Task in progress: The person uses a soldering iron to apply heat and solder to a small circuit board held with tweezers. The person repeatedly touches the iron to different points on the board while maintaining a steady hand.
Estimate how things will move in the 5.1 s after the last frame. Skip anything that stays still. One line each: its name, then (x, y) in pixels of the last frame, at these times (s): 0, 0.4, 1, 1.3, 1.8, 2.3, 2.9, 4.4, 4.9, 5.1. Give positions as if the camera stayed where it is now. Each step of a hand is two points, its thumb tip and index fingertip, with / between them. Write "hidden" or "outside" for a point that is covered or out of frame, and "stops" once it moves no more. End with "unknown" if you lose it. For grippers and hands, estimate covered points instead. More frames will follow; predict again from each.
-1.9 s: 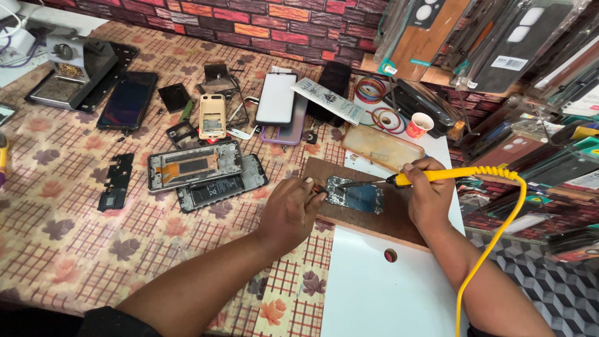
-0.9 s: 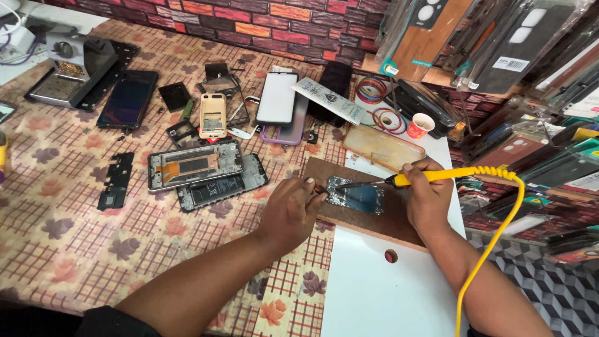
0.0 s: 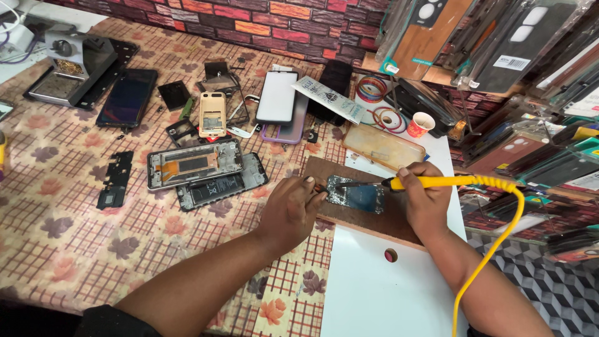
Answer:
yellow soldering iron: (423, 183) (419, 186) (425, 180) (424, 182) (420, 189) (424, 179) (421, 179) (423, 184) (439, 168) (435, 169)
right hand: (404, 173)/(405, 180) (399, 177)/(403, 184) (408, 171)/(409, 176) (407, 172)/(408, 178) (401, 179)/(406, 185) (407, 170)/(407, 174) (402, 170)/(402, 174) (403, 174)/(408, 180) (425, 159)/(424, 166) (422, 161)/(421, 166)

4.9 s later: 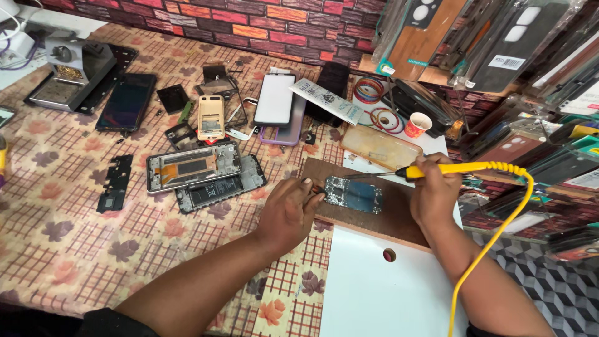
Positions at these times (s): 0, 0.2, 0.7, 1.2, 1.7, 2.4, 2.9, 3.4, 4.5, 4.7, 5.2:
yellow soldering iron: (437, 169) (434, 170) (427, 173) (425, 174) (416, 198) (428, 172) (424, 178) (428, 178) (423, 183) (414, 205) (436, 170)
right hand: (423, 160)/(423, 167) (420, 162)/(419, 167) (411, 166)/(411, 171) (409, 168)/(408, 173) (397, 185)/(404, 194) (412, 164)/(411, 169) (406, 170)/(407, 174) (413, 167)/(413, 170) (405, 173)/(409, 180) (395, 190)/(403, 198) (422, 163)/(419, 166)

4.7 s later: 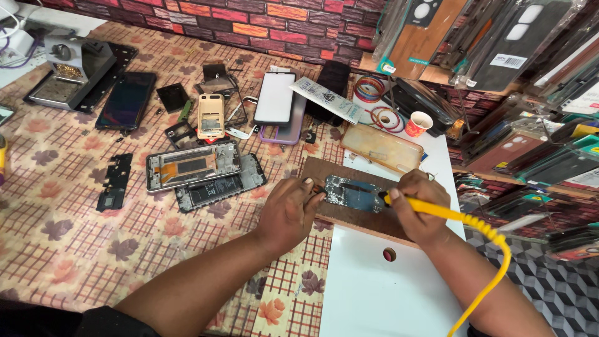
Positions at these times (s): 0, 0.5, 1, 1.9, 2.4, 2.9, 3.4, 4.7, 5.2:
yellow soldering iron: (415, 205) (437, 170) (431, 174) (427, 180) (431, 173) (429, 173) (414, 201) (431, 174) (430, 174)
right hand: (395, 190)/(404, 198) (423, 163)/(420, 166) (415, 166)/(413, 172) (411, 169)/(413, 175) (415, 166)/(416, 172) (413, 168)/(413, 173) (396, 188)/(404, 196) (415, 166)/(415, 172) (414, 167)/(413, 172)

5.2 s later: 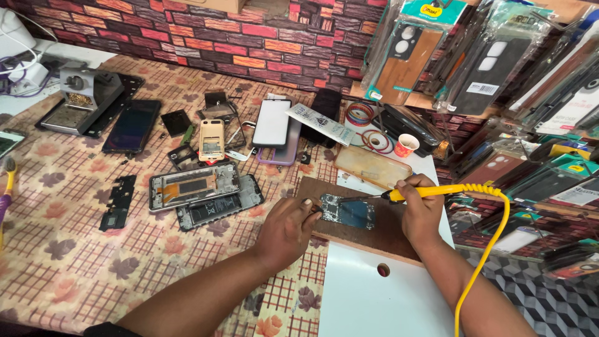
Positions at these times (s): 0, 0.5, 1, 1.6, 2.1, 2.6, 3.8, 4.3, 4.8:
yellow soldering iron: (417, 192) (417, 194) (416, 194) (416, 195) (404, 224) (429, 188) (413, 205) (424, 191) (419, 193)
right hand: (403, 185)/(402, 190) (399, 187)/(401, 192) (399, 186)/(400, 193) (400, 188)/(401, 193) (381, 212)/(390, 218) (415, 181)/(413, 185) (395, 196)/(397, 201) (410, 182)/(408, 187) (403, 185)/(402, 191)

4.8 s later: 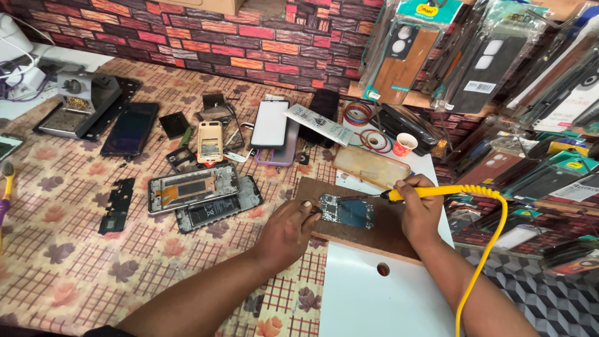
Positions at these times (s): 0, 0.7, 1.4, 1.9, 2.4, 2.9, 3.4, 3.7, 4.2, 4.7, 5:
yellow soldering iron: (417, 192) (404, 219) (419, 191) (415, 191) (405, 218) (417, 197) (415, 194) (414, 195) (411, 200) (418, 198) (421, 193)
right hand: (402, 185)/(401, 191) (386, 205)/(392, 212) (404, 184)/(403, 189) (401, 185)/(400, 191) (384, 205)/(391, 212) (403, 188)/(402, 194) (400, 187)/(399, 193) (398, 188)/(398, 193) (395, 192)/(396, 196) (404, 190)/(404, 194) (407, 186)/(406, 190)

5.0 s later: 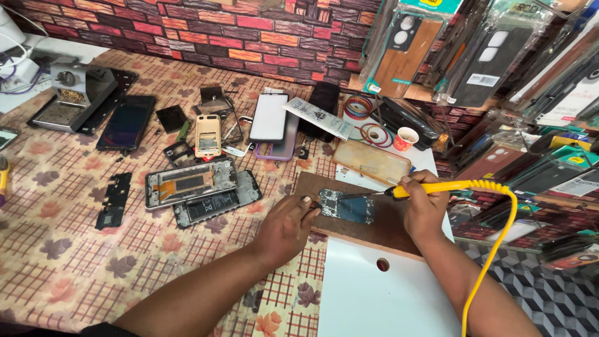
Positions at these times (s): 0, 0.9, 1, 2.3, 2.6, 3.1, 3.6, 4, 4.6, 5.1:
yellow soldering iron: (422, 188) (408, 210) (409, 210) (418, 194) (417, 194) (417, 192) (416, 195) stops
right hand: (407, 181)/(406, 186) (390, 199)/(395, 206) (390, 199)/(396, 207) (402, 185)/(402, 190) (401, 184)/(402, 190) (400, 185)/(400, 190) (399, 187)/(399, 192) stops

